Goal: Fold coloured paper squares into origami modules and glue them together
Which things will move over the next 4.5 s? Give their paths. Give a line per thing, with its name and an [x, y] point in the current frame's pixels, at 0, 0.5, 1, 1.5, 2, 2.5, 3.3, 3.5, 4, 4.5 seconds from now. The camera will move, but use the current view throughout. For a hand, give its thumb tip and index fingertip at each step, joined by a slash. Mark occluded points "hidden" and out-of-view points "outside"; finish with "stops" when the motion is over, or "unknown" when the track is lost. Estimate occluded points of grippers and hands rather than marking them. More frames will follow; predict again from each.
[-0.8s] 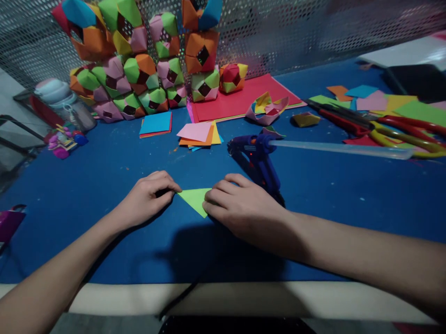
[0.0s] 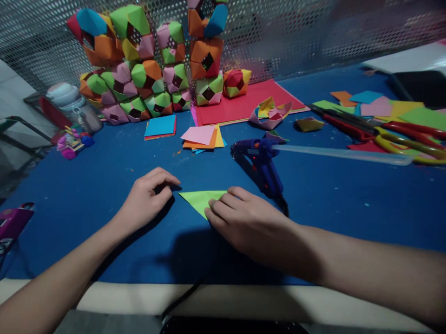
green paper square: [201, 201] [205, 201] [205, 198] [204, 199] [195, 198] [193, 180] [197, 203] [197, 203] [199, 184] [200, 176]
left hand: [173, 188]/[182, 190] [200, 206]/[201, 207] [203, 211]/[201, 206] [197, 211]/[183, 210] [191, 204]/[182, 204] [179, 184]/[178, 175] [194, 170]/[196, 179] [190, 167]/[191, 175] [197, 184]/[198, 184] [193, 185]/[185, 175]
right hand: [218, 220]/[215, 219] [219, 221]/[216, 221] [215, 210]/[207, 207] [236, 208]/[236, 210] [216, 210]/[204, 198] [214, 188]/[208, 156] [210, 193]/[210, 203] [210, 192]/[211, 201] [214, 184]/[211, 191] [212, 186]/[214, 193]

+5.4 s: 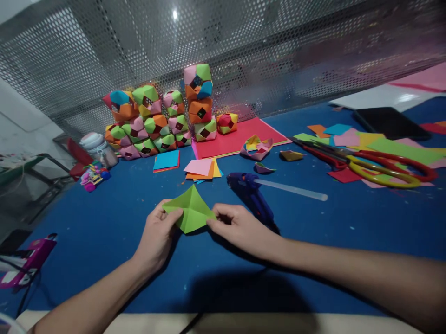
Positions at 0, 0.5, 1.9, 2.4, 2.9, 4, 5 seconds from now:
green paper square: [192, 210] [199, 219] [210, 237] [203, 228] [208, 240] [202, 225] [210, 240]
left hand: [184, 208]/[181, 205] [192, 217]/[186, 215] [196, 230]/[198, 233] [194, 223]/[192, 221] [191, 234]/[199, 235] [197, 221]/[195, 213] [204, 225]/[206, 225]
right hand: [211, 222]/[220, 230] [210, 219]/[212, 222] [215, 225]/[205, 212] [216, 222]/[206, 203] [220, 230]/[201, 223] [213, 215]/[209, 203] [211, 220]/[213, 220]

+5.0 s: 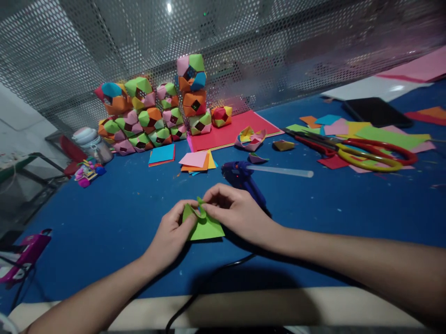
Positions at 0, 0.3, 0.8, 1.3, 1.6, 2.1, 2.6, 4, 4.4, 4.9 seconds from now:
left hand: [198, 212]/[200, 213] [202, 214]/[198, 223] [199, 212]/[199, 217] [200, 213]/[200, 221] [195, 213]/[202, 216] [202, 215]/[203, 215] [201, 215]/[201, 215] [196, 210]/[199, 209] [199, 214]/[198, 218] [200, 217]/[200, 222]
right hand: [204, 207]/[206, 207] [203, 209]/[203, 213] [203, 213]/[203, 214] [205, 212]/[202, 215] [209, 212]/[200, 218] [209, 217]/[200, 220] [205, 211]/[203, 216] [207, 206]/[203, 210] [208, 204]/[204, 213] [206, 211]/[201, 217]

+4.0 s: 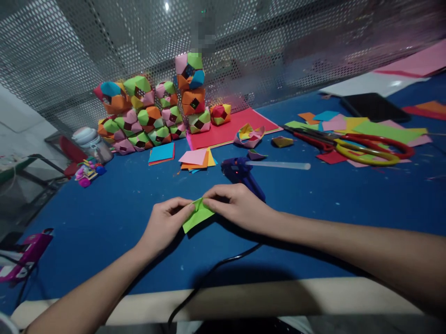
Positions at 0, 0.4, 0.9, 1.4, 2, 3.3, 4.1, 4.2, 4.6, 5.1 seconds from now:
green paper square: [199, 214] [199, 215] [201, 221] [202, 227] [201, 221] [198, 210] [201, 219] [201, 218] [203, 224] [200, 220]
left hand: [195, 206]/[199, 205] [199, 209]/[198, 214] [200, 213]/[200, 218] [199, 219]/[199, 219] [194, 209]/[196, 211] [192, 207]/[183, 210] [196, 208]/[192, 208] stops
right hand: [206, 201]/[202, 206] [207, 200]/[204, 209] [205, 207]/[201, 212] [207, 212]/[200, 216] [206, 206]/[201, 211] [204, 205]/[204, 205] [210, 208]/[204, 212] [210, 207]/[201, 212] [205, 206]/[205, 210] [209, 212]/[202, 215]

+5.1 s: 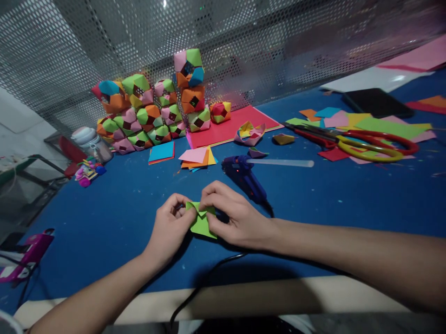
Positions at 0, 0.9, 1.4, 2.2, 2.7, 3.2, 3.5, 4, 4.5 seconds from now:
green paper square: [201, 220] [204, 221] [207, 221] [205, 220] [206, 220] [199, 209] [200, 217] [200, 215] [205, 215]
right hand: [210, 211]/[203, 215] [202, 208]/[203, 212] [204, 206]/[206, 211] [205, 208]/[203, 211] [206, 207]/[203, 213] [207, 202]/[208, 205] [208, 207]/[208, 214] [204, 208]/[204, 210] [205, 204]/[206, 208]

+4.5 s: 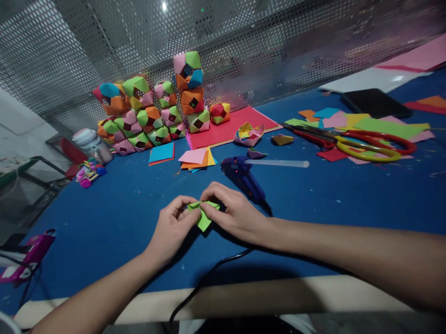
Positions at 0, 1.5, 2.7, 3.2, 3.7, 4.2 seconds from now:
green paper square: [203, 215] [197, 214] [199, 216] [196, 214] [194, 208] [200, 216]
left hand: [200, 208]/[200, 207] [194, 204]/[196, 202] [194, 205]/[200, 202] [190, 203]/[193, 204] [190, 205]/[184, 208] [197, 207]/[193, 210]

